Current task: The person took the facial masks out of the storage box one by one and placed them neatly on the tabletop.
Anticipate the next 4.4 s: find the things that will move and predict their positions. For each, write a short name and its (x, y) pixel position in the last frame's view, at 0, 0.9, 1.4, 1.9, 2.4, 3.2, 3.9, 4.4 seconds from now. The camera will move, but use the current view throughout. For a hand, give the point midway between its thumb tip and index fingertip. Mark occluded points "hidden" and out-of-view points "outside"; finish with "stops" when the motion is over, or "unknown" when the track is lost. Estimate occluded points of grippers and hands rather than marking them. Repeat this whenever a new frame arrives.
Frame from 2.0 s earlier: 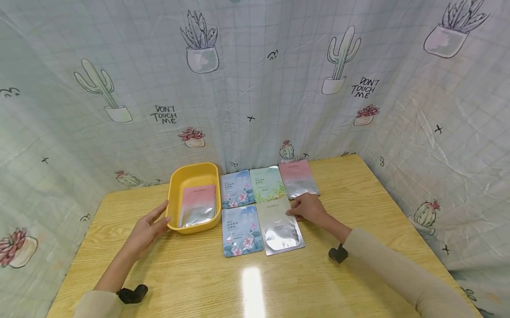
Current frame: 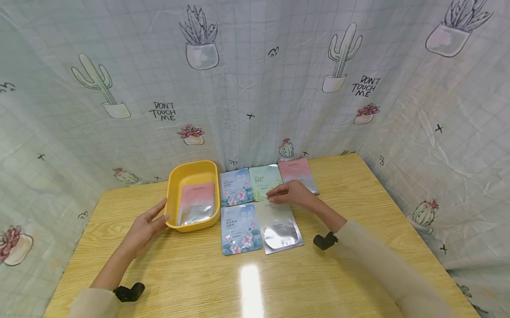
right hand: (267, 198) (212, 179) (192, 176) (190, 179) (190, 184) (193, 188) (191, 179) (193, 179)

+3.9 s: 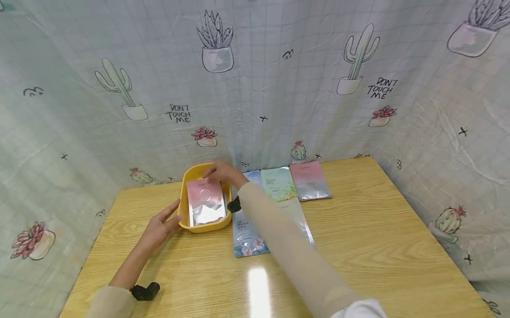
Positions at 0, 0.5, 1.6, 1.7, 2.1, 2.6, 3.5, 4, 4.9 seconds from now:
pink and silver facial mask packet: (206, 201) (206, 200) (205, 197) (204, 197) (202, 198) (201, 198) (214, 181) (237, 178) (281, 186)
right hand: (203, 180) (205, 180) (213, 192) (212, 192) (207, 189) (206, 190) (219, 170) (247, 167) (288, 176)

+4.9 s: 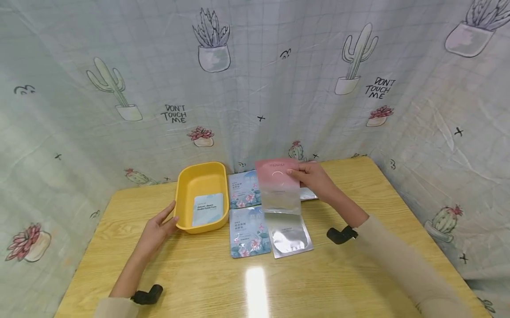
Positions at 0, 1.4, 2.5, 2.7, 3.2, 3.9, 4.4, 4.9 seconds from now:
pink and silver facial mask packet: (280, 185) (331, 219) (332, 221) (331, 221) (334, 228) (330, 230) (326, 227) (326, 227)
right hand: (286, 175) (330, 202) (331, 205) (332, 205) (335, 203) (334, 204) (337, 202) (323, 189)

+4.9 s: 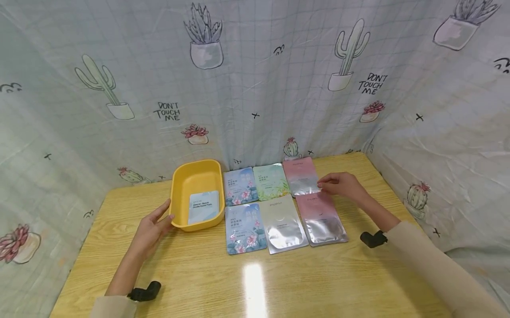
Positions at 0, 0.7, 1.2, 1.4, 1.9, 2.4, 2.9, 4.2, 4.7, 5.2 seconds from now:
right hand: (318, 185) (265, 179) (236, 178) (222, 180) (192, 187) (188, 188) (192, 191) (190, 195) (189, 197) (192, 201)

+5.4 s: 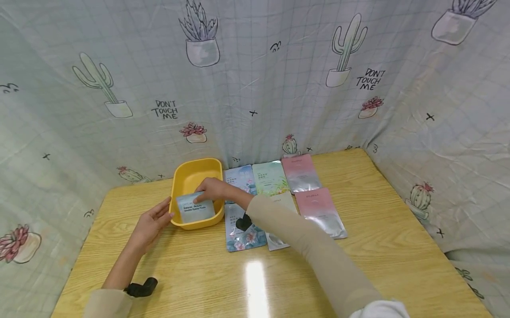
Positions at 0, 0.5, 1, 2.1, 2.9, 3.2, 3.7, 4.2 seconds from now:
small light blue packet: (195, 208) (197, 198) (217, 197) (252, 254) (251, 271) stops
right hand: (192, 203) (194, 191) (215, 189) (250, 241) (252, 254) (255, 252) stops

